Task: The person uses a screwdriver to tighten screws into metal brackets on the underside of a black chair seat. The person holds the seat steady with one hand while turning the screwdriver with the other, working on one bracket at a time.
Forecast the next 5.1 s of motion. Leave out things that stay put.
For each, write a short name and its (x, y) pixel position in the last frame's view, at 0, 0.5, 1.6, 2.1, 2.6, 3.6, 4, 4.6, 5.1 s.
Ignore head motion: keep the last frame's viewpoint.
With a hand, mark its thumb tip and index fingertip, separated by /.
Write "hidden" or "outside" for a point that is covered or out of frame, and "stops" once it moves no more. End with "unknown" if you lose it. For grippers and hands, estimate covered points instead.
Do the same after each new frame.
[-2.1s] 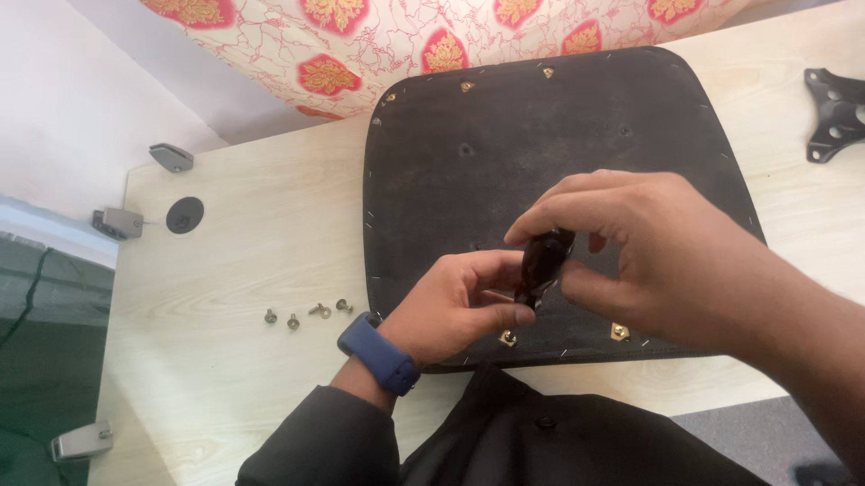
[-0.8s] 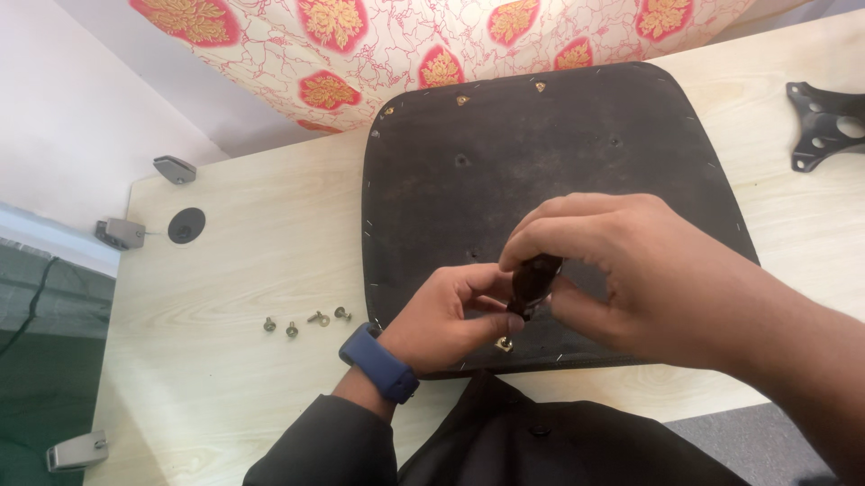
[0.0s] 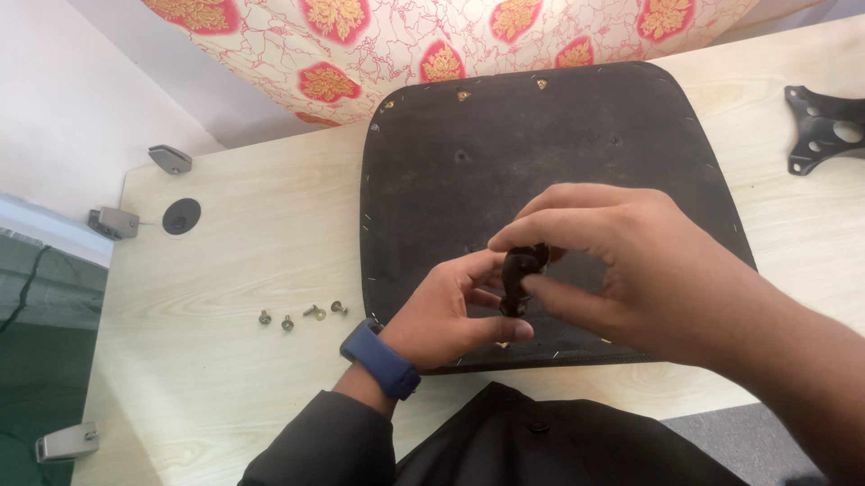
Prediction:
black-handled screwdriver: (516, 283) (519, 280) (527, 290) (551, 267) (577, 269) (589, 276) (586, 277) (585, 275) (554, 284)
long metal screw: hidden hidden hidden (508, 340) (518, 333) (322, 280) (322, 282) stops
left hand: (526, 332)/(533, 281) (528, 336)/(534, 285) (539, 336)/(535, 294) (508, 355)/(513, 338) (519, 342)/(510, 334) (323, 289)/(321, 278) (326, 281)/(323, 264) (416, 268)/(367, 237) (392, 254)/(352, 223)
right hand: (526, 290)/(499, 248) (527, 283)/(516, 239) (520, 332)/(511, 270) (573, 252)/(570, 208) (638, 225)/(626, 217) (645, 245)/(643, 257) (642, 247)/(642, 259) (645, 243)/(640, 258) (612, 267)/(612, 274)

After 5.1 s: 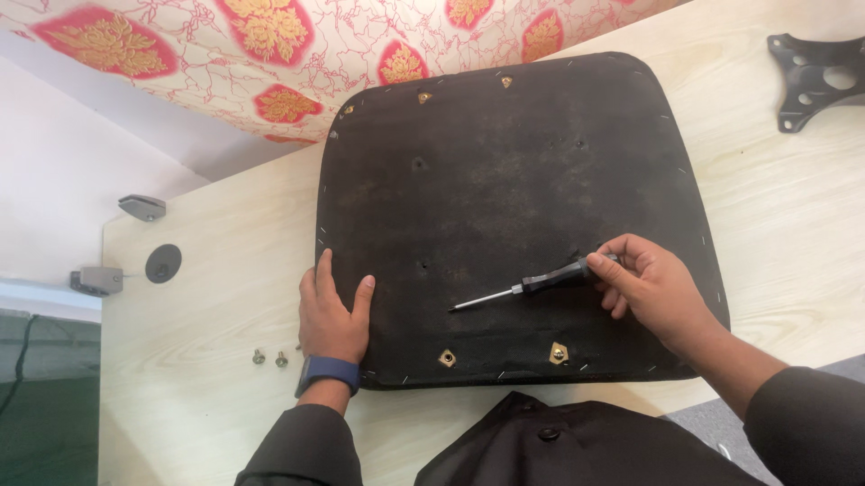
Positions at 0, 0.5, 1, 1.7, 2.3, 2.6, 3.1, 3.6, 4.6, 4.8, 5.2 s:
black-handled screwdriver: (535, 283) (554, 280) (556, 285) (555, 282) (591, 263) (594, 288) (596, 308) (576, 321) (578, 315) (576, 314) (585, 314)
black chair seat: (511, 224) (513, 223) (498, 233) (500, 236) (496, 247) stops
long metal screw: (560, 354) (560, 354) (560, 354) (560, 354) (560, 354) (560, 354) (560, 354) (560, 354) (541, 382) (540, 379) (526, 374)
left hand: (369, 278)/(325, 253) (367, 280)/(321, 255) (367, 283)/(321, 259) (366, 283)/(319, 259) (522, 360)/(483, 290) (545, 354)/(516, 287) (523, 334)/(514, 288) (530, 349)/(542, 327) (555, 351)/(553, 344) stops
right hand: (590, 259)/(592, 265) (621, 242)/(610, 262) (617, 239)/(608, 266) (616, 238)/(606, 265) (659, 193)/(639, 205) (610, 254)/(604, 233) (598, 299)/(602, 254) (573, 335)/(578, 278) (557, 355)/(568, 297) (552, 346)/(566, 292) (582, 331)/(580, 280)

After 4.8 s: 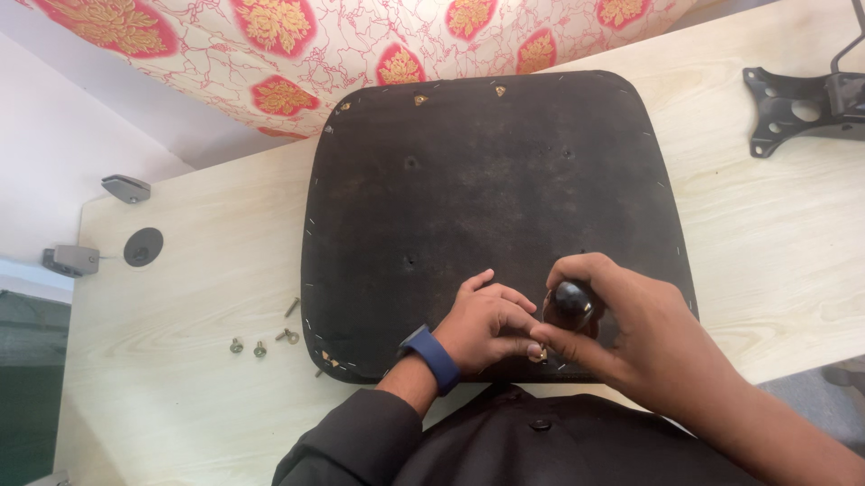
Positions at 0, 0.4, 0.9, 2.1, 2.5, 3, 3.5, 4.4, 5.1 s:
black-handled screwdriver: (565, 311) (574, 310) (567, 301) (545, 310) (551, 303) (553, 301) (557, 299) (549, 301) (557, 302)
right hand: (542, 337)/(557, 286) (573, 323)/(573, 274) (539, 323)/(566, 262) (564, 321)/(535, 286) (572, 296)/(547, 259) (555, 315)/(546, 269) (566, 294)/(553, 256) (555, 309)/(529, 245) (561, 302)/(533, 252)

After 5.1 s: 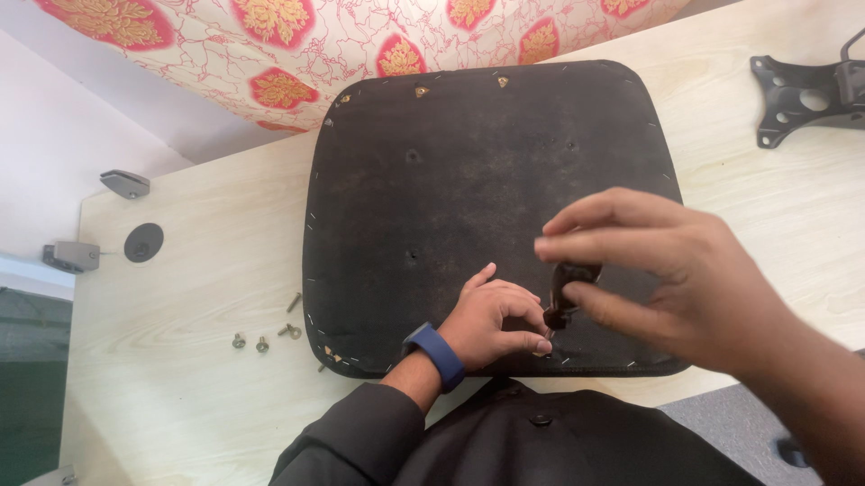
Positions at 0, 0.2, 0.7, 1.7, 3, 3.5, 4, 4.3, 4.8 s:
left hand: (552, 346)/(545, 335) (550, 346)/(539, 341) (552, 348)/(544, 339) (510, 334)/(543, 336) (557, 334)/(580, 299) (572, 335)/(594, 270) (563, 332)/(582, 298) (570, 333)/(579, 292) (565, 335)/(577, 284)
right hand: (569, 297)/(541, 247) (573, 303)/(550, 259) (566, 293)/(552, 263) (568, 303)/(536, 264) (578, 320)/(545, 275) (586, 296)/(561, 258) (583, 305)/(562, 228) (570, 318)/(558, 267) (584, 308)/(583, 264)

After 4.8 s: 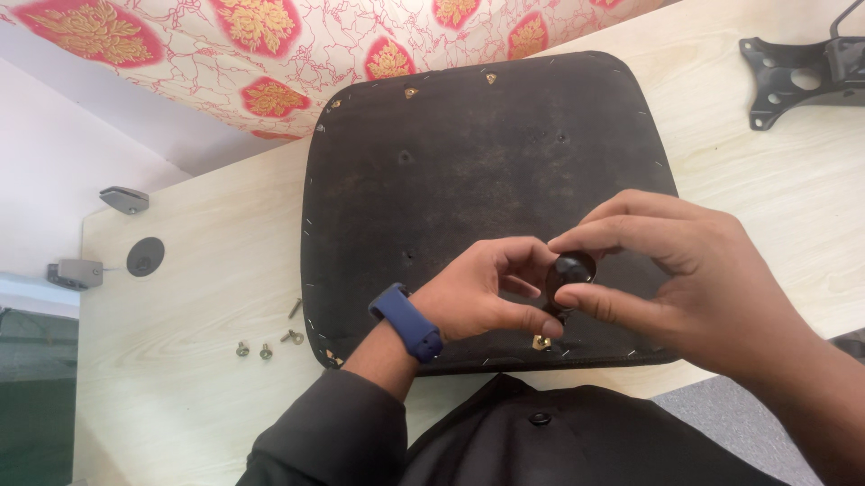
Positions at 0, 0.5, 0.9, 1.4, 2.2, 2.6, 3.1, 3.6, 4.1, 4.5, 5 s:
black-handled screwdriver: (565, 286) (561, 289) (559, 290) (558, 293) (552, 289) (549, 277) (552, 290) (549, 273) (560, 282) (560, 301) (560, 299)
left hand: (554, 329)/(565, 278) (545, 325)/(564, 278) (551, 330)/(565, 283) (551, 325)/(570, 290) (550, 330)/(567, 287) (553, 329)/(559, 295) (551, 328)/(562, 295) (557, 313)/(567, 281) (550, 319)/(568, 283) (540, 301)/(557, 269) (542, 320)/(562, 283)
right hand: (569, 301)/(567, 257) (573, 301)/(561, 257) (556, 312)/(536, 273) (569, 307)/(542, 288) (551, 288)/(542, 269) (541, 286)/(530, 246) (562, 292)/(526, 269) (554, 289)/(536, 227) (563, 303)/(562, 267) (569, 317)/(547, 294) (585, 307)/(539, 269)

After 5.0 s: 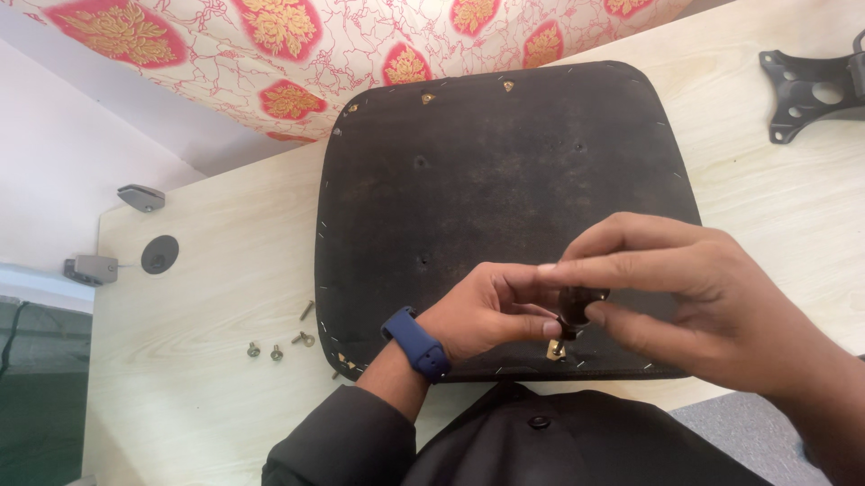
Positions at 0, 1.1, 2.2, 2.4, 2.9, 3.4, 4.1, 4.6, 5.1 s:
black-handled screwdriver: (574, 309) (583, 304) (572, 286) (580, 294) (585, 295) (576, 287) (575, 291) (582, 288) (573, 290)
left hand: (555, 329)/(576, 292) (574, 347)/(588, 301) (568, 326)/(582, 293) (573, 334)/(592, 290) (576, 335)/(590, 297) (570, 326)/(581, 288) (572, 328)/(583, 297) (572, 335)/(574, 300) (573, 336)/(574, 301)
right hand: (600, 318)/(554, 279) (586, 320)/(567, 273) (582, 306)/(577, 251) (585, 295)/(576, 268) (589, 298)/(584, 269) (574, 317)/(570, 265) (575, 297)/(559, 249) (582, 300)/(587, 249) (583, 311)/(583, 254)

